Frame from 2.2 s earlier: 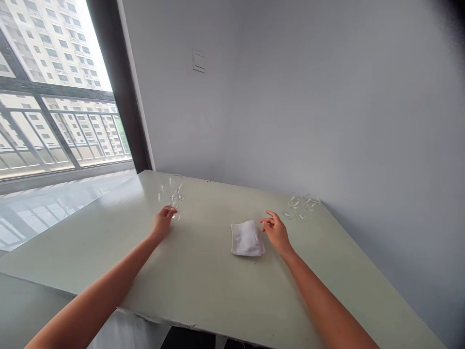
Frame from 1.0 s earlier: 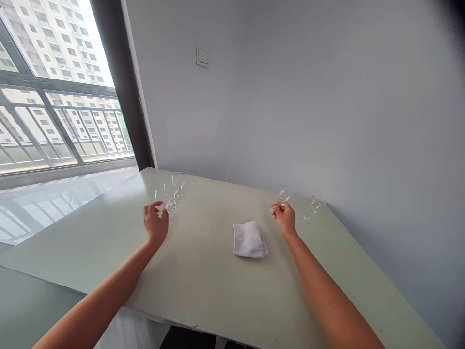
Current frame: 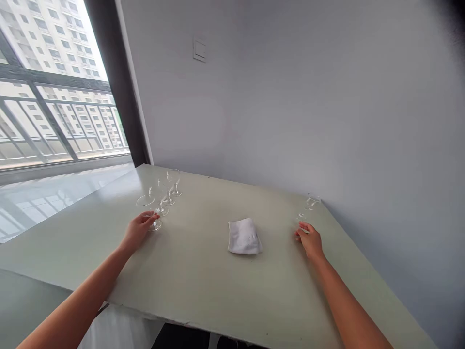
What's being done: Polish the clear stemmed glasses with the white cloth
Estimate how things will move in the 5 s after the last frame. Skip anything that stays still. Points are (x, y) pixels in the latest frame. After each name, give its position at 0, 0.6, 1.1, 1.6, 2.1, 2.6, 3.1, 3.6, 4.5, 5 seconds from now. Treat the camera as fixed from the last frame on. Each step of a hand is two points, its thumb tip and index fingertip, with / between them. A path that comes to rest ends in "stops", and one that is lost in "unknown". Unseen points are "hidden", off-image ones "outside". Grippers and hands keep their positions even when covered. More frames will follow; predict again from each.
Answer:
white cloth: (244, 237) (244, 237) (244, 237) (244, 237) (240, 238) (220, 242) (259, 198) (341, 238) (305, 295) (295, 236)
wide clear stemmed glass: (309, 206) (309, 203) (245, 198) (182, 229) (140, 223) stops
left hand: (158, 215)/(156, 214) (129, 221)/(125, 212) (129, 225)/(126, 217) (180, 244)/(182, 238) (145, 234)/(147, 232) (143, 245)/(140, 237) (194, 263)/(193, 259) (197, 263)/(195, 258) (195, 263)/(195, 257) (197, 218)/(195, 209)
right hand: (297, 230)/(298, 223) (296, 209)/(300, 205) (237, 207)/(238, 203) (187, 249)/(184, 239) (247, 237)/(242, 235) (222, 258)/(219, 240) (253, 203)/(255, 199) (332, 236)/(337, 235) (298, 317)/(295, 288) (291, 241)/(286, 236)

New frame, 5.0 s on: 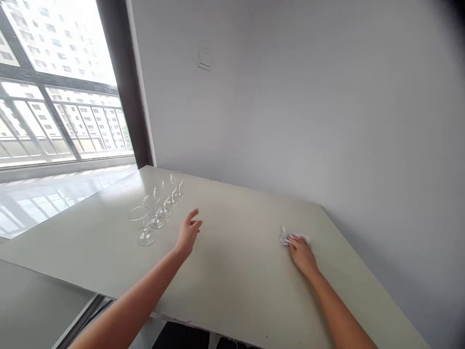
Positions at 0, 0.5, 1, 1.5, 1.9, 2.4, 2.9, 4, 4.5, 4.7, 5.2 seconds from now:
white cloth: (294, 239) (250, 232) (251, 230) (280, 241) (307, 223) (281, 244) (243, 250) (248, 249) (249, 250) (247, 257) (245, 253)
small clear stemmed glass: (177, 183) (177, 183) (199, 186) (238, 213) (238, 221) (240, 224) (241, 228) (248, 234) (247, 235) (244, 241) (244, 239)
left hand: (200, 220)/(198, 211) (190, 188)/(176, 186) (207, 188)/(198, 184) (238, 223)/(232, 212) (233, 228)/(231, 214) (233, 229)/(233, 215) (235, 232)/(238, 219) (240, 236)/(249, 226) (241, 241)/(241, 231) (237, 244)/(230, 248) (238, 240)/(234, 238)
right hand: (291, 244)/(286, 239) (245, 241)/(244, 233) (251, 234)/(247, 234) (288, 228)/(287, 228) (302, 228)/(301, 226) (293, 226)/(292, 229) (252, 234)/(248, 234) (255, 237)/(249, 240) (255, 238)/(249, 240) (249, 257)/(244, 254) (250, 245)/(242, 248)

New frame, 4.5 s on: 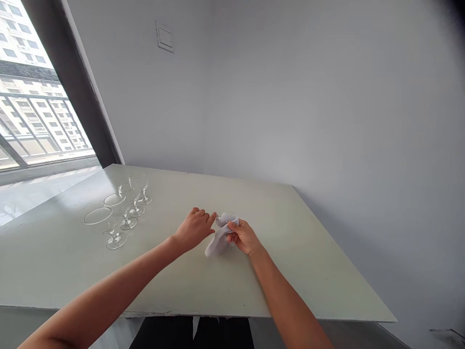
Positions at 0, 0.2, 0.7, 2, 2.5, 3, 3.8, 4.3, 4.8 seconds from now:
white cloth: (222, 235) (218, 241) (217, 238) (231, 234) (225, 218) (221, 234) (219, 234) (225, 221) (203, 242)
small clear stemmed glass: (221, 221) (218, 228) (217, 226) (226, 240) (224, 217) (223, 213) (207, 214) (203, 217) (187, 210)
left hand: (216, 228)/(216, 218) (212, 232)/(206, 236) (213, 228)/(209, 227) (214, 245)/(221, 239) (214, 225)/(217, 212) (220, 215)/(220, 207) (212, 214)/(212, 205) (219, 227)/(209, 213) (201, 213)/(182, 202)
right hand: (228, 223)/(224, 226) (222, 242)/(218, 240) (223, 230)/(217, 235) (233, 216)/(224, 225) (232, 218)/(225, 219) (223, 224)/(218, 226) (220, 237)/(214, 228) (224, 223)/(224, 220) (202, 247)/(205, 239)

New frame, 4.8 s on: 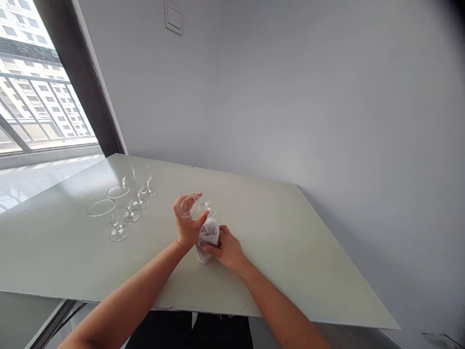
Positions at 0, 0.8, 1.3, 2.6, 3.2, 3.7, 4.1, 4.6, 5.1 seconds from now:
white cloth: (208, 238) (219, 247) (219, 247) (216, 242) (244, 226) (216, 234) (217, 237) (219, 232) (231, 248)
small clear stemmed glass: (196, 207) (262, 192) (269, 193) stops
small clear stemmed glass: (143, 181) (143, 181) (143, 181) (151, 185) (207, 197) (215, 209) (215, 209) (221, 215) (222, 231)
left hand: (208, 210)/(189, 197) (226, 225)/(223, 213) (219, 217)/(218, 212) (162, 180)/(153, 178) (211, 204)/(204, 193) (215, 216)/(210, 201) (216, 219)/(211, 204) (216, 218)/(222, 206) (222, 229)/(213, 240)
right hand: (207, 244)/(210, 235) (256, 197)/(254, 198) (266, 198)/(268, 196) (227, 239)/(227, 246) (250, 220)/(262, 208) (225, 217)/(227, 208) (223, 218)/(221, 211) (222, 219)/(221, 222) (232, 243)/(230, 243)

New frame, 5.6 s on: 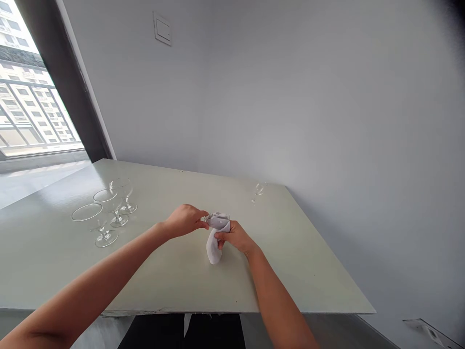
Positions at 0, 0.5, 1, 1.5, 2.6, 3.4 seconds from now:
white cloth: (217, 236) (233, 215) (218, 222) (227, 210) (229, 217) hidden
small clear stemmed glass: (214, 221) (200, 212) (211, 227) (229, 204) (201, 210) (197, 207)
left hand: (210, 224)/(204, 224) (195, 217)/(191, 221) (206, 232)/(208, 224) (217, 215)/(221, 200) (205, 200)/(197, 199) (201, 202)/(191, 196)
right hand: (217, 234)/(215, 235) (236, 215)/(231, 213) (219, 216)/(213, 220) (238, 208)/(226, 204) (227, 216)/(225, 210) unknown

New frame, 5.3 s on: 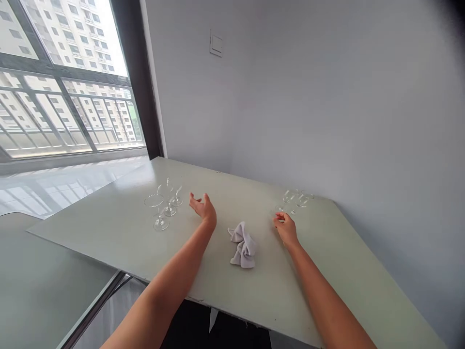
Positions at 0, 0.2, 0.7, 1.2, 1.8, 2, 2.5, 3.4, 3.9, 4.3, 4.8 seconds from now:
white cloth: (243, 245) (243, 245) (242, 246) (263, 234) (257, 227) (252, 238) (260, 241) (249, 243) (251, 223) (260, 222) (257, 234)
clear stemmed glass: (174, 192) (174, 192) (175, 194) (226, 195) (251, 216) (255, 223) (262, 228) (247, 232) (255, 222) (265, 220) (269, 218)
left hand: (205, 196)/(192, 193) (189, 193)/(173, 196) (185, 190)/(172, 190) (231, 201)/(226, 198) (246, 217)/(248, 207) (248, 223)/(253, 215) (258, 235)/(253, 231) (237, 231)/(231, 233) (240, 233)/(250, 219) (255, 229)/(257, 212) (266, 225)/(261, 209)
right hand: (275, 219)/(275, 215) (268, 216)/(267, 217) (247, 232)/(252, 243) (285, 221)/(281, 219) (262, 234)/(256, 229) (257, 235)/(254, 234) (269, 240)/(262, 237) (259, 243)/(256, 242) (251, 234)/(243, 230) (278, 219)/(268, 217) (271, 220)/(257, 221)

